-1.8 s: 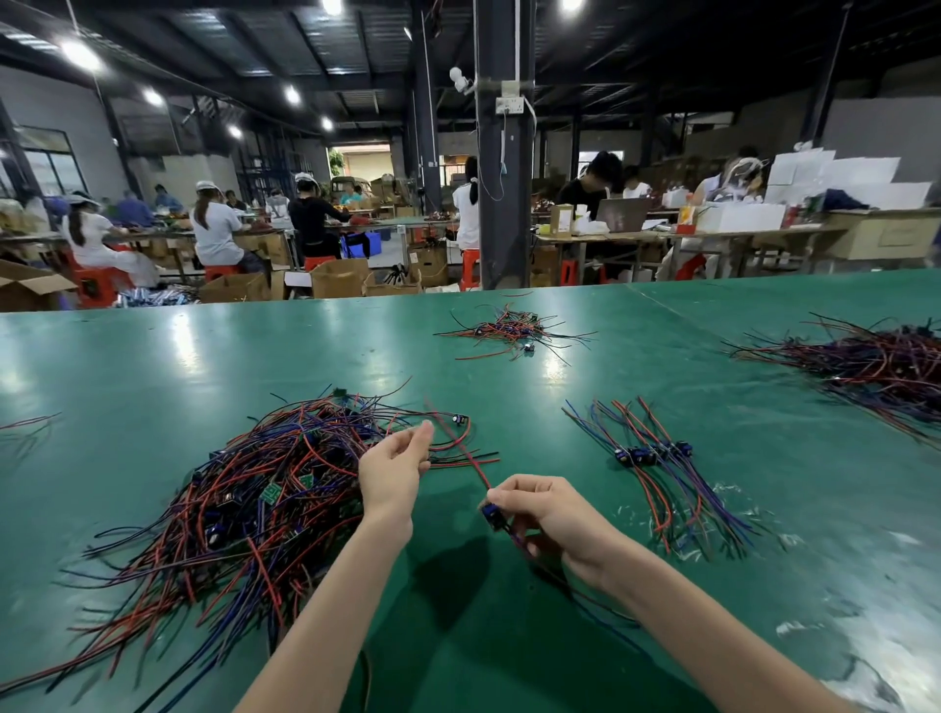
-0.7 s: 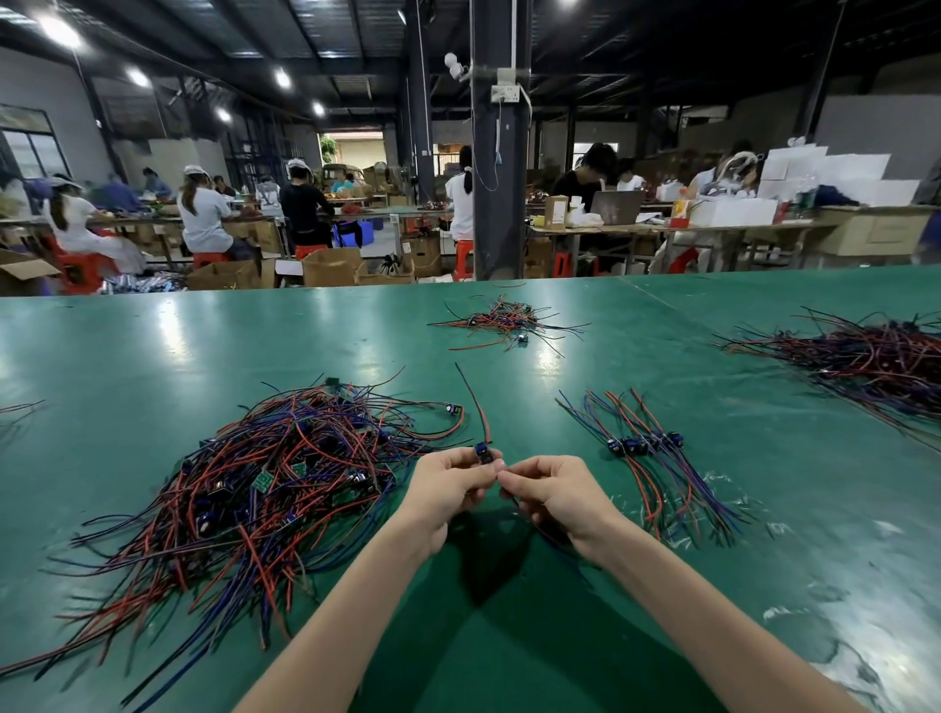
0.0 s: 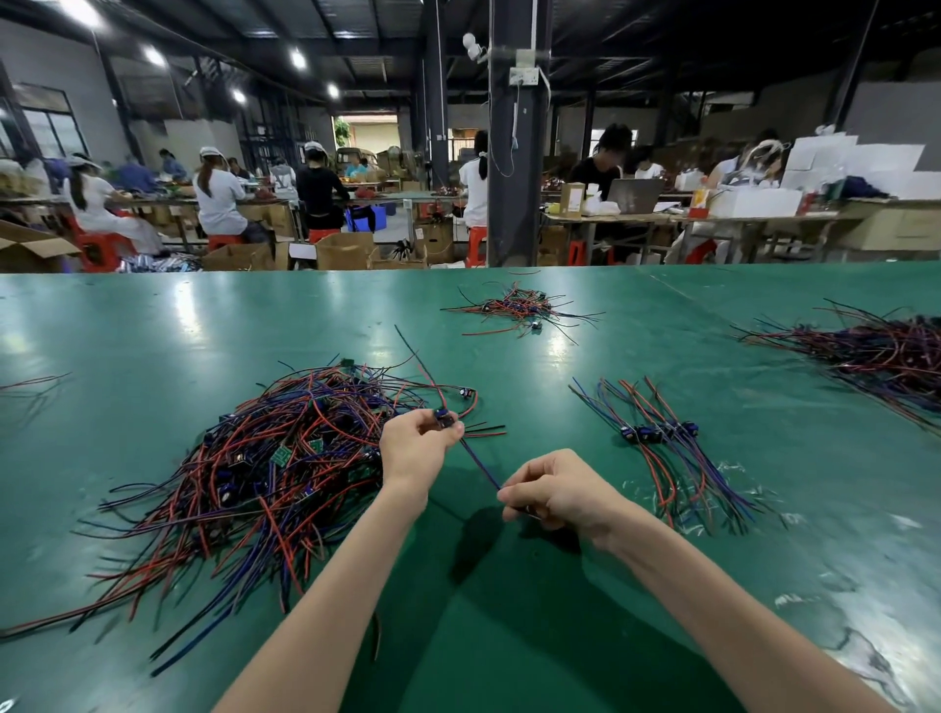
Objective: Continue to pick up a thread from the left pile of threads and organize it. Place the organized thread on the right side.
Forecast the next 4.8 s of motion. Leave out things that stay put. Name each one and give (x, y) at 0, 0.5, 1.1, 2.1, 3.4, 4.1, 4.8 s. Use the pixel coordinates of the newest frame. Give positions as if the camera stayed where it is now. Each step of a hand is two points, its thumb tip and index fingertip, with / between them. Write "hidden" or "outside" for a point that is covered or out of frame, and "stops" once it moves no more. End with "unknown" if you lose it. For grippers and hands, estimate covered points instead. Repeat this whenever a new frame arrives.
small circuit module with red, black and blue wires: (444, 418) (428, 409) (450, 411) (425, 409) (581, 435) (612, 431) (616, 433)
left hand: (463, 427)/(460, 421) (448, 418)/(445, 414) (471, 423)/(468, 416) (448, 416)/(441, 408) (526, 454)/(523, 444) (441, 450)/(439, 432) (437, 429)/(448, 417)
right hand: (500, 497)/(505, 502) (495, 499)/(497, 501) (485, 506)/(497, 513) (481, 497)/(487, 507) (593, 448)/(602, 463) (580, 444)/(599, 451) (529, 456)/(529, 450)

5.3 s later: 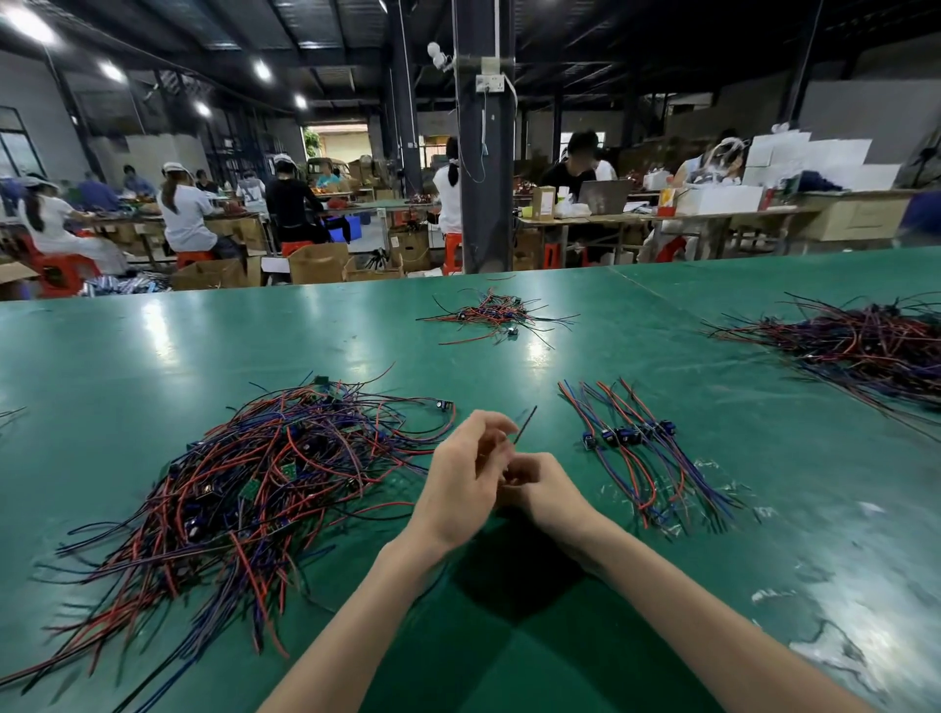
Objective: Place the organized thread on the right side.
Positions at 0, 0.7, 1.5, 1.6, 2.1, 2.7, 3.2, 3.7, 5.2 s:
small circuit module with red, black and blue wires: (500, 478) (507, 472) (513, 474) (513, 479) (529, 487) (529, 488) (521, 478) (531, 488) (552, 523)
small circuit module with red, black, blue and brown wires: hidden (483, 472) (501, 471) (498, 485) (366, 418) (379, 448) stops
left hand: (505, 442)/(516, 430) (454, 447)/(465, 456) (485, 456)/(490, 433) (494, 473)/(506, 448) (383, 407)/(355, 398) (522, 454)/(511, 471) (518, 469)/(538, 477) (540, 479)/(551, 489) (553, 491)/(570, 509)
right hand: (483, 497)/(478, 490) (531, 444)/(556, 419) (520, 443)/(517, 435) (516, 443)/(510, 435) (520, 437)/(520, 434) (513, 435)/(522, 437) (500, 454)/(502, 460) (514, 448)/(518, 453) (553, 417)/(562, 417)

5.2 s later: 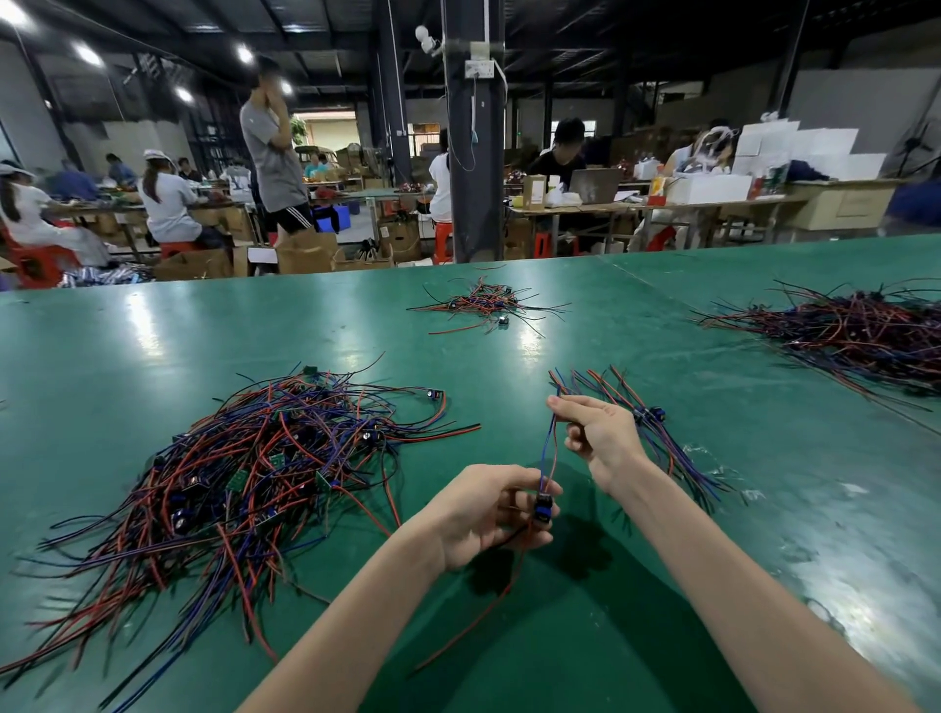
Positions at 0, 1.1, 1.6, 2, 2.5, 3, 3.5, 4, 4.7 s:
small circuit module with red, black and blue wires: (543, 509) (551, 509) (548, 499) (554, 505) (564, 504) (467, 422) (470, 417) (477, 421) (468, 417)
left hand: (543, 477)/(561, 495) (555, 478)/(563, 495) (560, 474)/(563, 486) (562, 489)/(563, 499) (569, 479)/(572, 492) (450, 403)/(460, 414) (449, 395)/(458, 404) (453, 399)/(464, 408) (490, 443)/(482, 425)
right hand: (544, 404)/(553, 404) (538, 401)/(548, 404) (528, 404)/(532, 404) (539, 391)/(548, 407) (552, 403)/(555, 415) (474, 431)/(473, 451) (466, 451)/(469, 455) (481, 447)/(488, 459) (479, 456)/(481, 459)

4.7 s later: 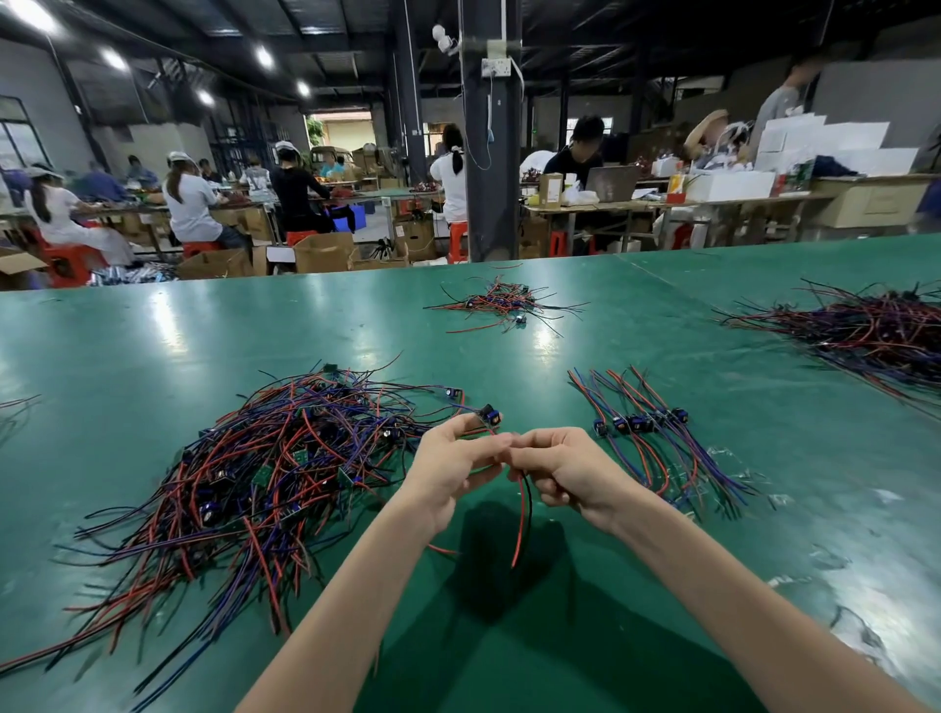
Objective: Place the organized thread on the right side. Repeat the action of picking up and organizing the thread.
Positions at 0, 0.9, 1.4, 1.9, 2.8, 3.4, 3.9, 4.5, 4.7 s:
small circuit module with red, black and blue wires: (490, 416) (418, 402) (419, 401) (417, 398) (483, 416) (574, 429) (573, 438) (600, 427) (607, 428)
left hand: (511, 442)/(503, 424) (433, 421)/(435, 414) (434, 416)/(436, 412) (433, 412)/(434, 407) (496, 433)/(498, 430) (491, 430)/(495, 434) (460, 418)/(475, 416) (395, 422)/(403, 409) (421, 452)/(395, 437)
right hand: (501, 456)/(503, 458) (480, 506)/(482, 527) (489, 507)/(493, 540) (491, 508)/(495, 548) (492, 455)/(502, 469) (601, 456)/(599, 463) (545, 448)/(555, 439) (571, 436)/(576, 424) (529, 453)/(528, 437)

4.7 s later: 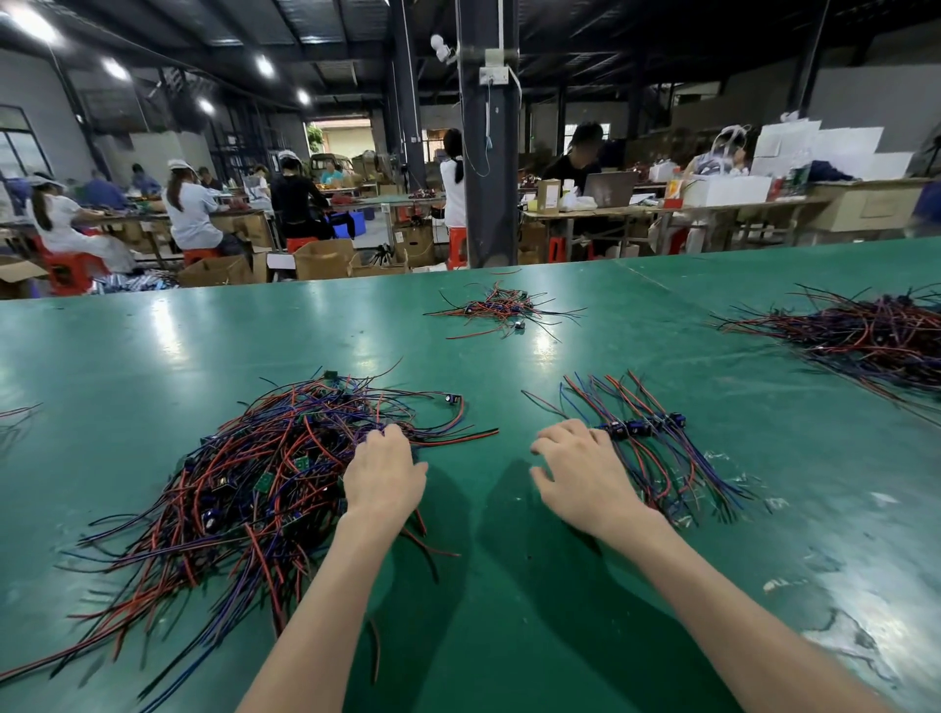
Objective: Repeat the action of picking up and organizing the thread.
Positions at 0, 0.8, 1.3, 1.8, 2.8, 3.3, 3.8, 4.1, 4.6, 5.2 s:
small circuit module with red, black, blue and brown wires: (385, 444) (434, 474) (471, 503) (512, 459) (514, 459) (523, 466) (519, 479) (518, 483) (519, 494) (520, 498)
left hand: (420, 458)/(394, 443) (463, 411)/(476, 411) (468, 410)/(456, 402) (511, 455)/(527, 453) (509, 453)/(525, 463) (519, 450)/(527, 459) (524, 458)/(531, 471) (530, 464)/(539, 464) (532, 473)/(535, 478) (538, 473)/(542, 480)
right hand: (527, 458)/(526, 442) (508, 436)/(494, 453) (494, 511)/(472, 476) (519, 435)/(521, 429) (524, 436)/(522, 423) (518, 440)/(519, 423) (513, 451)/(509, 434) (514, 441)/(509, 434) (512, 448)/(510, 446) (513, 453)/(505, 454)

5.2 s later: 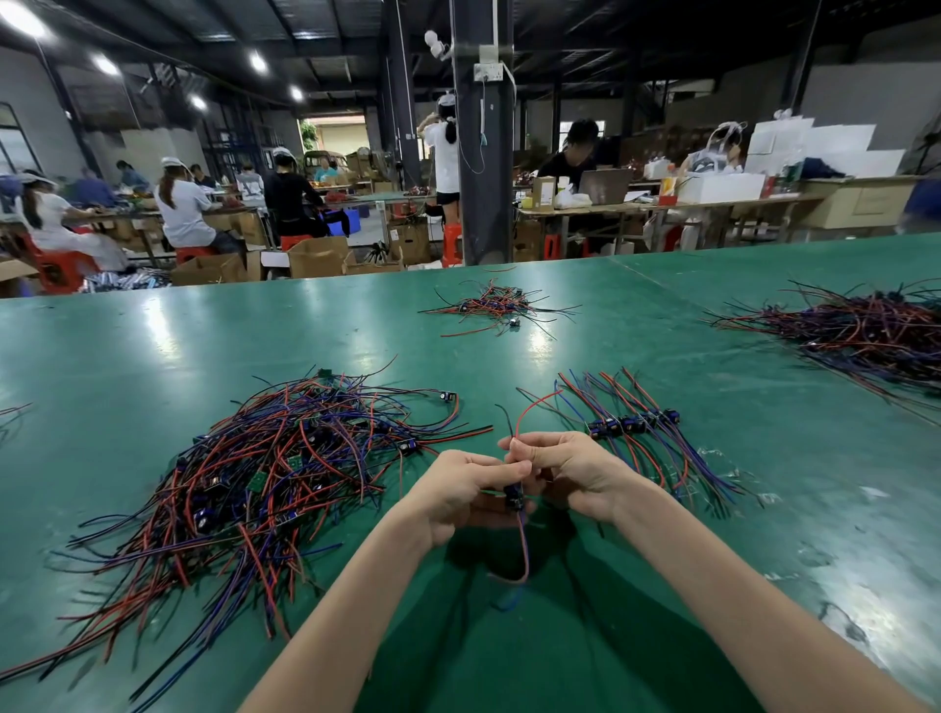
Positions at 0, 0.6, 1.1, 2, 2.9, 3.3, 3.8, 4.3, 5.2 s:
small circuit module with red, black, blue and brown wires: (515, 495) (522, 520) (525, 525) (511, 513) (513, 531) (517, 517) (517, 527) (518, 522) (518, 530)
left hand: (533, 471)/(536, 478) (539, 500)/(542, 517) (543, 512)/(542, 530) (532, 490)/(532, 511) (537, 518)/(530, 535) (544, 502)/(532, 515) (541, 511)/(533, 531) stops
right hand: (507, 450)/(499, 452) (526, 427)/(536, 428) (551, 412)/(555, 418) (563, 401)/(572, 406) (552, 413)/(557, 419) (550, 405)/(557, 410) (556, 409)/(559, 410) (554, 402)/(561, 407) (548, 402)/(554, 408)

